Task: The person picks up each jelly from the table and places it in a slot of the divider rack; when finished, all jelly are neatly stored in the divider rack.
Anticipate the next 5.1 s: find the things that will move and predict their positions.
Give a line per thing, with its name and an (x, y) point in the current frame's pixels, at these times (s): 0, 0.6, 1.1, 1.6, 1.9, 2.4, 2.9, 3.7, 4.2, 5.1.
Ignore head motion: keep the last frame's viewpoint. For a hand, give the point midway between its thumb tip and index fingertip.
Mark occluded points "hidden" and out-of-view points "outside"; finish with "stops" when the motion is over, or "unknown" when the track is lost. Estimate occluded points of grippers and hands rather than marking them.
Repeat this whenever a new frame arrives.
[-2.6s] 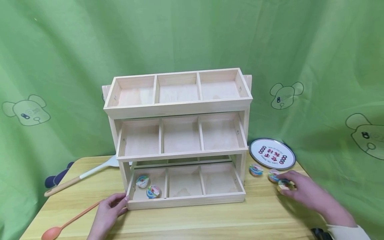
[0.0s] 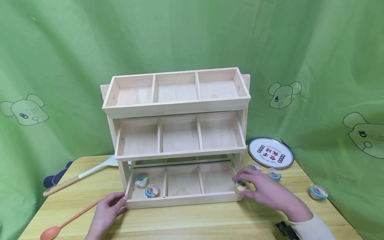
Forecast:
small jelly cup with colorful lid: (242, 186) (228, 187) (218, 185) (206, 182) (199, 180) (190, 180) (180, 178) (175, 179) stops
right hand: (245, 186) (231, 187) (222, 185) (209, 181) (204, 180) (194, 179) (186, 178) (181, 180) (183, 179) (203, 181)

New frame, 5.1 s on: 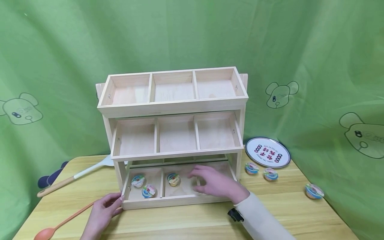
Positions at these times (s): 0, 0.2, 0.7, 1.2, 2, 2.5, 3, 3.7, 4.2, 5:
right hand: (200, 181) (204, 182) (217, 181) (228, 182) (249, 176) (264, 172) (271, 170) (271, 173) (274, 175) (268, 180)

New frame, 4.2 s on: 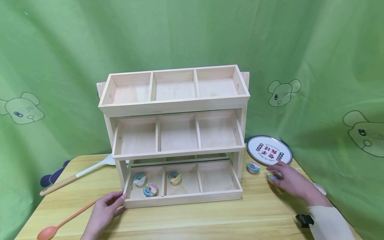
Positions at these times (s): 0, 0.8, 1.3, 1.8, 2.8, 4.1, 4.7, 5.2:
small jelly cup with colorful lid: (275, 176) (270, 181) (265, 183) (259, 184) (244, 184) (216, 182) (199, 181) (190, 184)
right hand: (275, 174) (270, 179) (266, 182) (260, 182) (246, 183) (218, 183) (201, 183) (193, 185)

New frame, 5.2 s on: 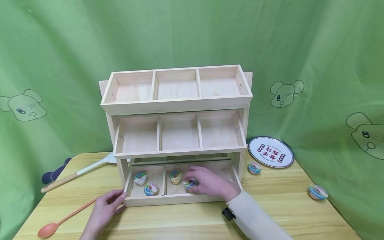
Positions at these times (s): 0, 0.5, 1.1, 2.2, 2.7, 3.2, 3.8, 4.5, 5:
right hand: (194, 185) (193, 185) (192, 186) (204, 182) (213, 181) (221, 182) (232, 180) (251, 174) (256, 170)

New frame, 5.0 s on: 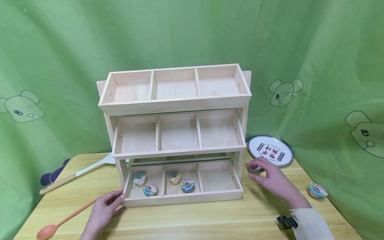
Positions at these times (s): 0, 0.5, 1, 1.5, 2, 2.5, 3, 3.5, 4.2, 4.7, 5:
small jelly cup with colorful lid: (254, 169) (254, 169) (254, 167) (254, 169) (256, 172) (257, 175) (258, 179) (258, 182) (253, 184) (247, 182) (241, 181)
right hand: (256, 169) (258, 167) (257, 166) (259, 167) (260, 171) (260, 173) (261, 178) (260, 181) (255, 183) (249, 181) (244, 180)

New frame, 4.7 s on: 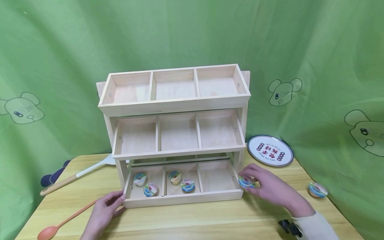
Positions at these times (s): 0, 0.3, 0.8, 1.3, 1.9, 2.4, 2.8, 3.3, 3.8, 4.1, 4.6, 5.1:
small jelly cup with colorful lid: (247, 181) (241, 180) (231, 178) (222, 175) (214, 174) (208, 174) stops
right hand: (249, 181) (244, 180) (235, 177) (227, 175) (219, 174) (212, 174) (212, 174) (218, 172) (225, 175) (231, 176) (237, 179) (249, 181)

